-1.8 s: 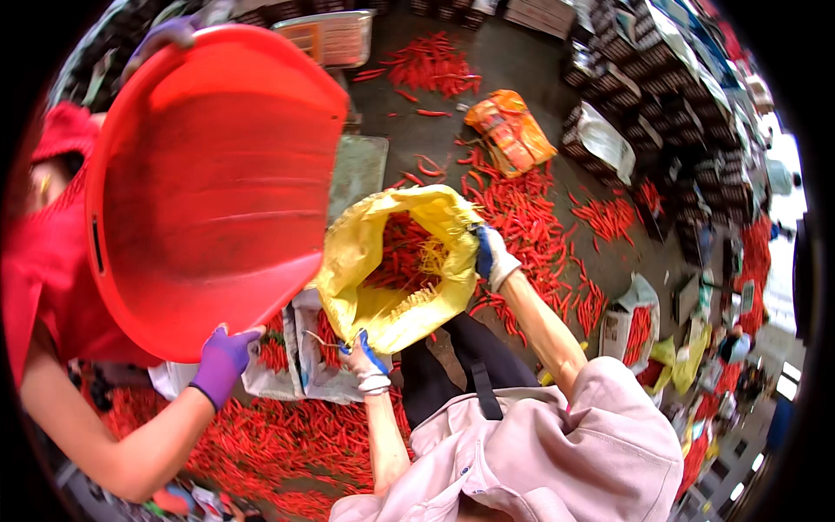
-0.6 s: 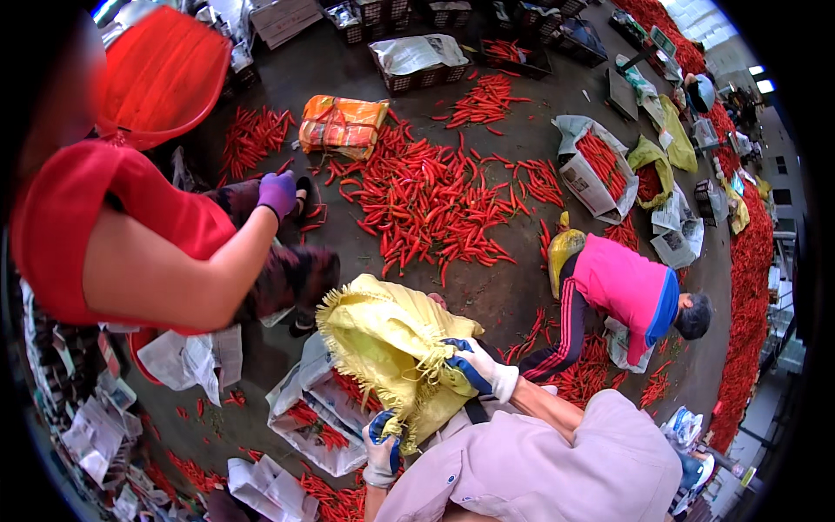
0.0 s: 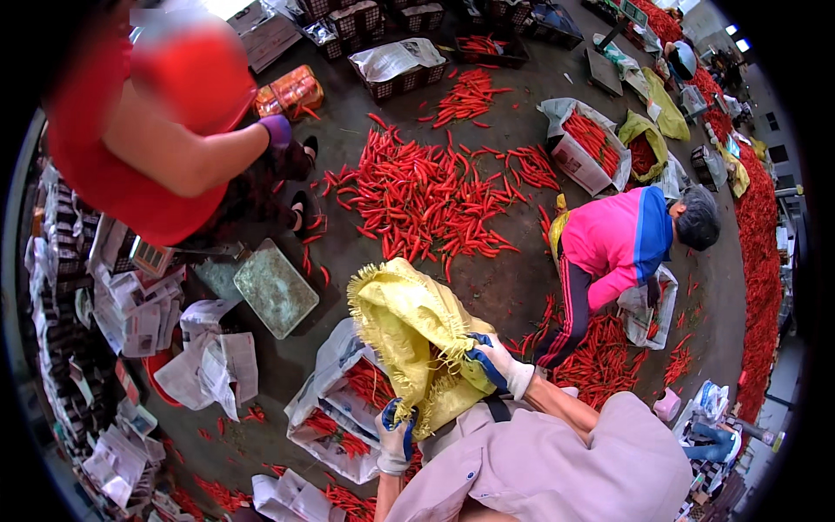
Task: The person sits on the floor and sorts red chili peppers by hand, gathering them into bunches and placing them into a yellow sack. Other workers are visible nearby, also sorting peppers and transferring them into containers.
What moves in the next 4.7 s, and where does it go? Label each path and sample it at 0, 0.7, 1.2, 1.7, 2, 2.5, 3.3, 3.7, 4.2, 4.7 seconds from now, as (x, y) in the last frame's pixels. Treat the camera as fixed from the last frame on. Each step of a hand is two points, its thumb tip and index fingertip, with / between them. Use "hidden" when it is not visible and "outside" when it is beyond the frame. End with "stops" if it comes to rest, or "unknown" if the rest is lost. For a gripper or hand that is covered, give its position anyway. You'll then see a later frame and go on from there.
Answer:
yellow woven sack: (420, 342) (435, 351) (455, 338) stops
left hand: (412, 415)/(404, 401) (435, 398)/(433, 388) (463, 382)/(462, 370) (460, 374)/(459, 364) (459, 368)/(457, 359) (461, 369)/(461, 358) (461, 373)/(460, 364) stops
right hand: (465, 347)/(453, 346) (467, 346)/(460, 347) (483, 344)/(477, 341) (481, 344)/(477, 338) (481, 342)/(477, 338) (481, 345)/(479, 336) (485, 348)/(482, 340) stops

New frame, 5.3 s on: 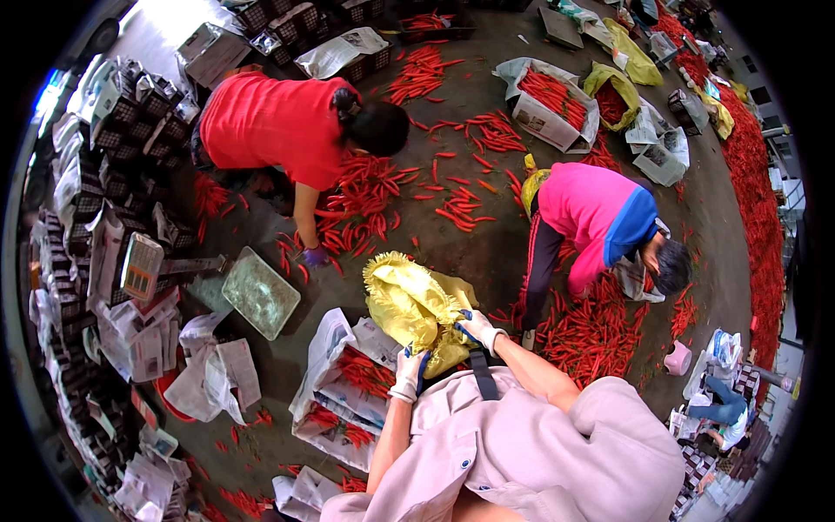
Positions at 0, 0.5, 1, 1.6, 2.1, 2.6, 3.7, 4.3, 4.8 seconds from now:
yellow woven sack: (419, 311) (410, 308) (403, 303) (370, 286) (397, 270) (409, 263) (408, 272) (395, 320) (396, 323)
left hand: (426, 350)/(426, 341) (397, 349)/(395, 341) (391, 338)/(383, 332) (355, 361)/(354, 346) (348, 302)/(347, 292) (325, 303)/(324, 292) (376, 339)/(373, 333) (381, 390)/(378, 382) (381, 389)/(380, 377)
right hand: (456, 322)/(453, 316) (454, 321)/(451, 315) (454, 307)/(450, 306) (434, 227)/(413, 230) (461, 201)/(444, 201) (458, 182)/(444, 183) (460, 241)/(452, 237) (429, 307)/(421, 307) (429, 318)/(424, 322)

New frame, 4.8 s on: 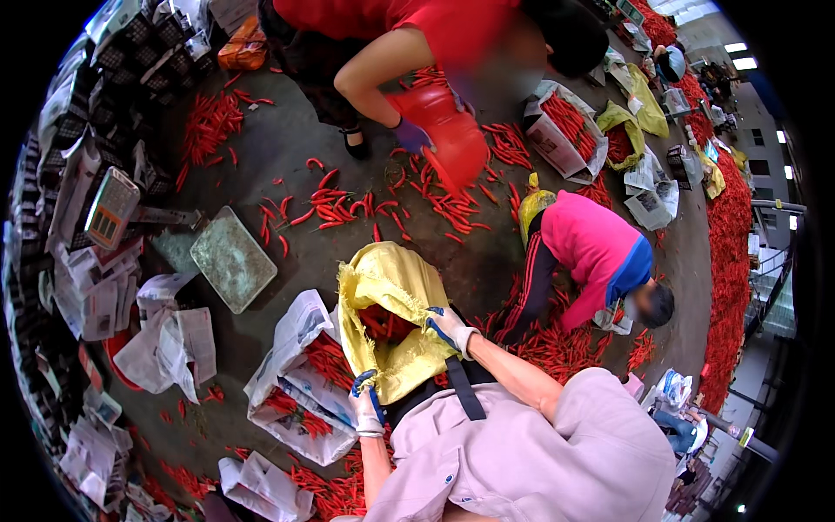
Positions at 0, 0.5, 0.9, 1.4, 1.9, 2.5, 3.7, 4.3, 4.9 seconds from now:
yellow woven sack: (394, 318) (391, 320) (395, 318) (391, 317) (391, 314) (391, 318) (393, 314) (388, 322) (386, 297)
left hand: (370, 386)/(371, 373) (366, 381)/(368, 369) (372, 380)/(375, 366) (377, 371)/(381, 360) (386, 364)/(386, 352) (390, 353)/(387, 342) (392, 352)/(387, 341) (391, 344)/(387, 345) (362, 335)/(368, 331)
right hand: (430, 318)/(423, 321) (428, 317)/(422, 319) (434, 314)/(429, 318) (435, 310)/(429, 314) (439, 304)/(438, 310) (445, 297)/(441, 300) (445, 298)/(440, 299) (435, 282)/(435, 287) (438, 256)/(436, 263)

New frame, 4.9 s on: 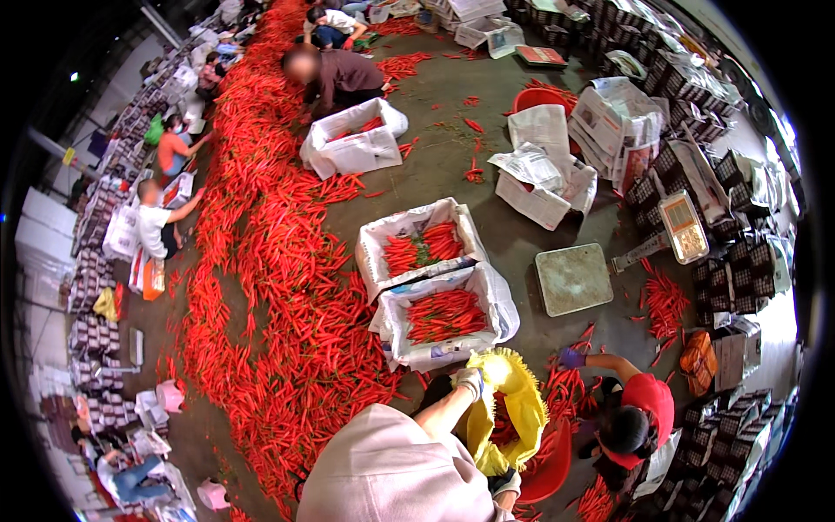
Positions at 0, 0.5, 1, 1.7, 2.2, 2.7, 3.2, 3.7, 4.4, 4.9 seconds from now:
yellow woven sack: (505, 411) (507, 424) (522, 434) (503, 420) (507, 421) (503, 424) (501, 420) (503, 418) (503, 416) (489, 430)
left hand: (491, 378)/(487, 381) (496, 397)/(486, 388) (512, 388)/(499, 398) (494, 386)/(475, 381) (493, 388)/(480, 377) (486, 395)/(480, 381) (486, 387)/(484, 375) (486, 388)/(485, 370) (484, 380)/(488, 366) (474, 395)/(465, 386)
right hand: (508, 463)/(502, 458) (528, 466)/(520, 455) (532, 492)/(526, 475) (501, 464)/(498, 462) (503, 464)/(499, 464) (499, 464)/(497, 462) (495, 456)/(495, 455) (496, 455)/(494, 454) (497, 453)/(495, 451) (480, 465)/(480, 464)

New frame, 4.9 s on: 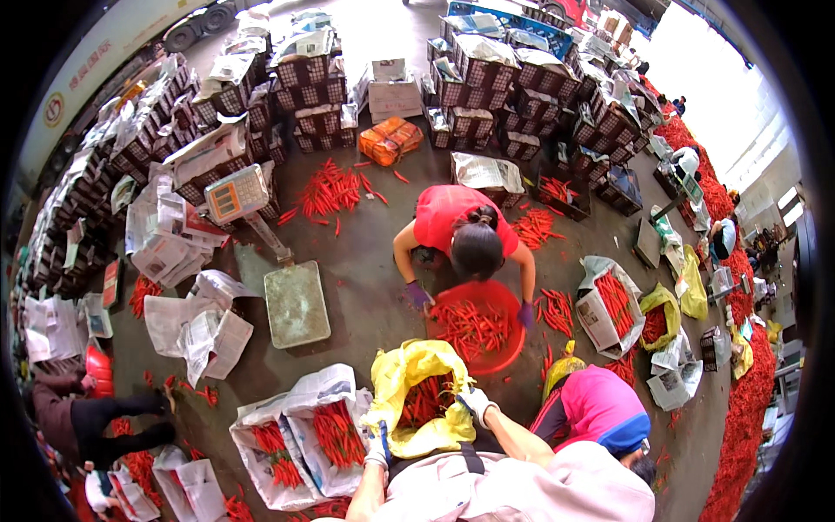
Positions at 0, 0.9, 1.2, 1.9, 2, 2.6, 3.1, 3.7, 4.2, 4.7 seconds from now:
yellow woven sack: (419, 395) (406, 388) (404, 387) (425, 405) (427, 406) (417, 422) (414, 397) (460, 370) (464, 287) (419, 252)
left hand: (384, 421)/(379, 425) (349, 415)/(357, 415) (347, 413)/(350, 408) (339, 407)/(348, 399) (339, 409)/(348, 401) (371, 420)/(362, 416) (387, 445)/(379, 438) (425, 409)/(414, 392) (431, 308)/(427, 301) (433, 281)/(422, 282)
right hand: (457, 395)/(457, 394) (468, 379)/(464, 381) (468, 374)/(462, 375) (486, 363)/(478, 364) (487, 364)/(480, 365) (473, 376)/(471, 380) (463, 404)/(460, 399) (518, 373)/(510, 373) (531, 282)/(528, 276) (488, 229)/(481, 236)

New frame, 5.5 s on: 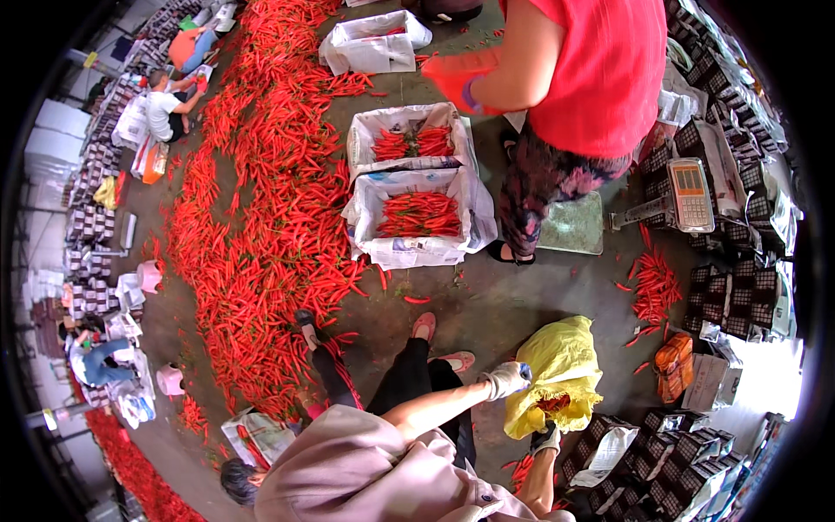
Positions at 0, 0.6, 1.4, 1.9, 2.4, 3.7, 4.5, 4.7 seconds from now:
yellow woven sack: (555, 376) (556, 375) (555, 371) (559, 377) (560, 377) (564, 383) (601, 380) (608, 374)
left hand: (528, 383)/(527, 379) (439, 342)/(441, 342) (434, 368)/(436, 366) (472, 344)/(474, 341) (440, 338)/(441, 343) (543, 357)/(542, 359) (577, 358)/(574, 352) (562, 385)/(554, 383)
right hand: (548, 421)/(548, 422) (549, 414)/(548, 414) (557, 401)/(556, 400) (556, 415)/(554, 415) (546, 422)/(545, 423) (556, 429)/(550, 419) (625, 434)/(625, 426) (649, 412)/(650, 397)

